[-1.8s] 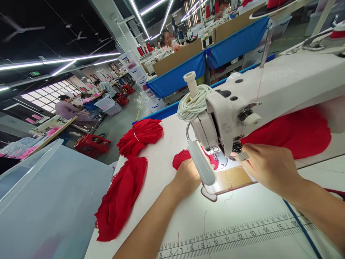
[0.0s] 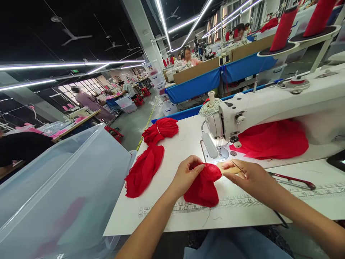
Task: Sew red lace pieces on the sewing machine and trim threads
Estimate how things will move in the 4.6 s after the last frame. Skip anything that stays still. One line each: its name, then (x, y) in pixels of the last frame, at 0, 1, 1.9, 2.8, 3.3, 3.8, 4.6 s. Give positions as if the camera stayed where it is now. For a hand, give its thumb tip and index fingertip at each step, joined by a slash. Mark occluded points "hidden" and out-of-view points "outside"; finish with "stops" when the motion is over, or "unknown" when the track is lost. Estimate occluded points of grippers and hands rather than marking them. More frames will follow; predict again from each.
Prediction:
red lace piece: (204, 185) (219, 185) (226, 190) (210, 183) (208, 186) (211, 187) (211, 182)
black-handled metal scissors: (251, 183) (257, 191) (260, 200) outside outside hidden hidden
left hand: (206, 164)/(202, 168) (214, 162)/(208, 169) (230, 186)/(224, 170) (205, 167)/(202, 160) (204, 169)/(202, 164) (207, 173)/(203, 164) (194, 166)/(196, 164)
right hand: (223, 171)/(222, 172) (232, 170)/(235, 177) (237, 172)/(237, 178) unknown

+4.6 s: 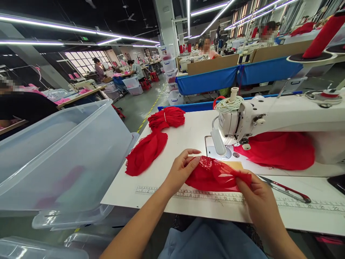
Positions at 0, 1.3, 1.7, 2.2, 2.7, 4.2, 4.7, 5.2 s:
red lace piece: (213, 176) (214, 186) (221, 191) (237, 208) (232, 205) (227, 191) (234, 197) (211, 202)
left hand: (201, 158)/(201, 156) (204, 152)/(200, 157) (227, 174)/(230, 174) (222, 170)/(225, 168) (229, 169)/(221, 175) (232, 195)/(233, 187) (230, 215)/(225, 208) (226, 181)/(209, 182)
right hand: (234, 176)/(230, 175) (236, 174)/(234, 172) (232, 217)/(222, 170) (247, 180)/(237, 168) (244, 180)/(233, 172) unknown

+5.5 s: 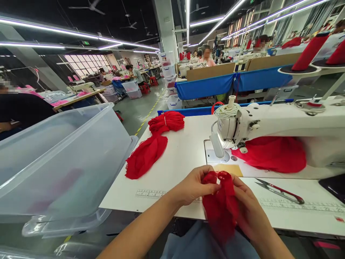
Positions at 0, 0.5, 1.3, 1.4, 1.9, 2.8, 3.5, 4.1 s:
red lace piece: (221, 204) (212, 202) (216, 206) (217, 206) (220, 205) (218, 210) (215, 215) (214, 210)
left hand: (225, 186)/(210, 182) (210, 182)/(206, 181) (207, 182)/(219, 176) (207, 184)/(220, 179) (223, 176)/(214, 189) (208, 185)/(215, 183) (220, 199)/(214, 186) (204, 187)/(213, 180)
right hand: (227, 184)/(223, 183) (215, 182)/(217, 182) (225, 187)/(218, 179) (227, 188)/(220, 180) (232, 187)/(224, 181) (221, 191)/(224, 191) (224, 200)/(220, 197) (221, 195)/(219, 199)

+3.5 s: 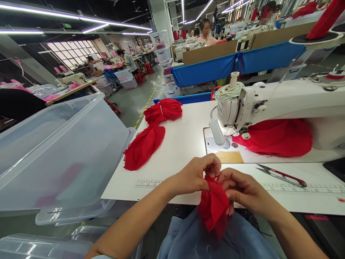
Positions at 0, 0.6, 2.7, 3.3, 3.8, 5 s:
red lace piece: (214, 205) (213, 199) (225, 179) (226, 168) (228, 166) (229, 165)
left hand: (219, 189)/(213, 176) (203, 177)/(212, 169) (221, 163)/(222, 167) (217, 143)/(216, 146) (231, 158)/(222, 152) (226, 154)/(222, 150)

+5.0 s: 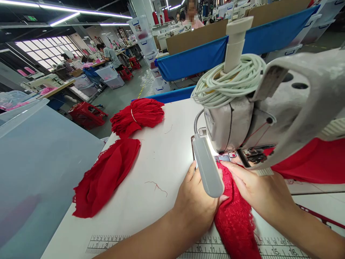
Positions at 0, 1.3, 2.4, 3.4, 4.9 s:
red lace piece: (236, 214) (240, 222) (238, 218) (239, 215) (241, 219)
left hand: (229, 193)/(221, 181) (224, 194)/(220, 173) (224, 194)/(220, 179) (224, 193)/(224, 171) (226, 192)/(221, 174)
right hand: (236, 167)/(224, 165) (236, 168)/(232, 177) (238, 170)/(226, 172) stops

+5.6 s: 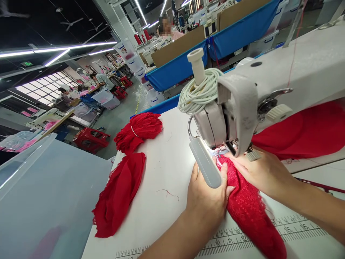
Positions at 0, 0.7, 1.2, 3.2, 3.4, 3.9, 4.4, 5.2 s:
left hand: (230, 184)/(224, 164) (226, 183)/(224, 165) (227, 184)/(225, 165) (224, 182)/(225, 175) (222, 181)/(226, 176) (223, 182)/(227, 176) (224, 178)/(227, 172) (225, 177)/(225, 175)

